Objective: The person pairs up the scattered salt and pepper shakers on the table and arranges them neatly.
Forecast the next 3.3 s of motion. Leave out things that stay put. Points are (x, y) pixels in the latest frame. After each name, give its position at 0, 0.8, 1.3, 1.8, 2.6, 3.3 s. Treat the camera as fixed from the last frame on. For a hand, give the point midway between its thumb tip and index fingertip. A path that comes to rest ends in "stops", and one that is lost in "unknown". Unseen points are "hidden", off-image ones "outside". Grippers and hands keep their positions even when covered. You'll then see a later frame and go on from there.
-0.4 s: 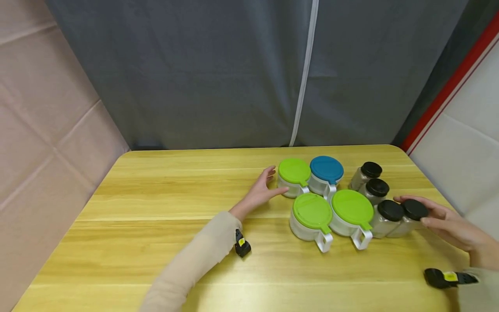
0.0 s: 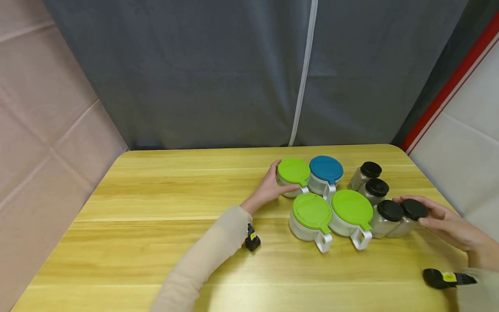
white condiment pot with green lid: hidden (293, 176) (289, 177) (276, 180) (234, 186) (205, 178)
glass shaker with black cap: hidden (409, 217) (408, 214) (418, 208) (428, 196) (428, 161)

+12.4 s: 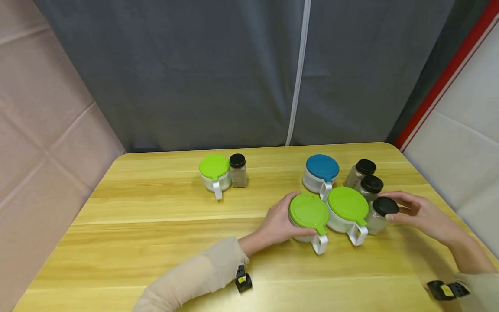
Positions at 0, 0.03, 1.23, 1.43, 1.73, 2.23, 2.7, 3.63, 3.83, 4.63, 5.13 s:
white condiment pot with green flip lid: (308, 217) (308, 217) (268, 223) (259, 224) (250, 229) (234, 237) (221, 237) (212, 231) (210, 228) (209, 219) (207, 217)
glass shaker with black cap: (380, 215) (381, 215) (408, 201) (399, 200) (374, 208) (331, 221) (302, 233) (267, 232) (263, 231) (248, 221) (244, 216)
left hand: (309, 212) (308, 212) (268, 219) (259, 220) (250, 226) (232, 236) (220, 235) (210, 228) (208, 225) (206, 215) (205, 211)
right hand: (386, 206) (386, 206) (419, 186) (411, 186) (386, 194) (338, 211) (307, 221) (267, 224) (262, 222) (246, 211) (242, 207)

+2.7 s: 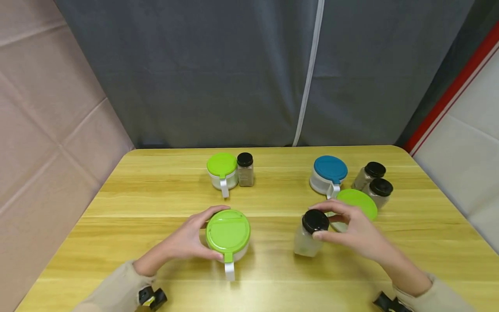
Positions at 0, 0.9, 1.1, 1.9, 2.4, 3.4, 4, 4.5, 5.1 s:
white condiment pot with green flip lid: (228, 235) (219, 228) (217, 226) (216, 217) (215, 214) stops
glass shaker with black cap: (311, 233) (275, 232) (271, 230) (257, 220) (252, 214) (244, 211) stops
left hand: (227, 233) (216, 226) (215, 223) (213, 213) (212, 209) (211, 206) (211, 204) (221, 189) (256, 181)
right hand: (314, 222) (274, 224) (269, 221) (253, 210) (249, 206) (238, 204) (236, 204) (252, 195) (290, 183)

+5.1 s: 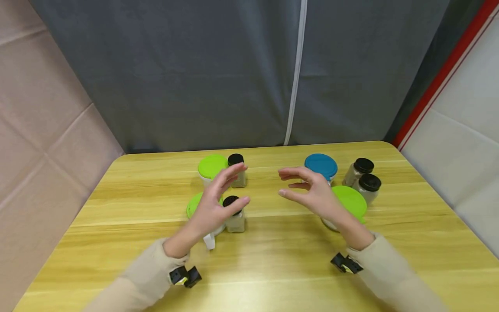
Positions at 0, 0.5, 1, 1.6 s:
left hand: (246, 182) (284, 192) (299, 182) (302, 177)
right hand: (280, 182) (323, 171) (366, 157) (379, 161)

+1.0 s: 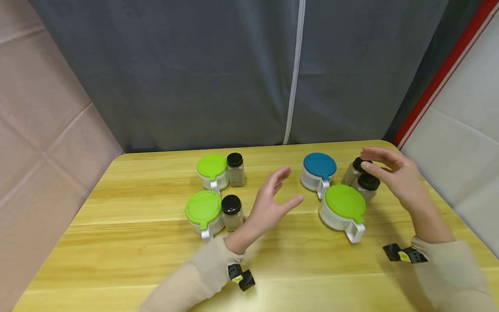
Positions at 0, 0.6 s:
right hand: (365, 156) (378, 160)

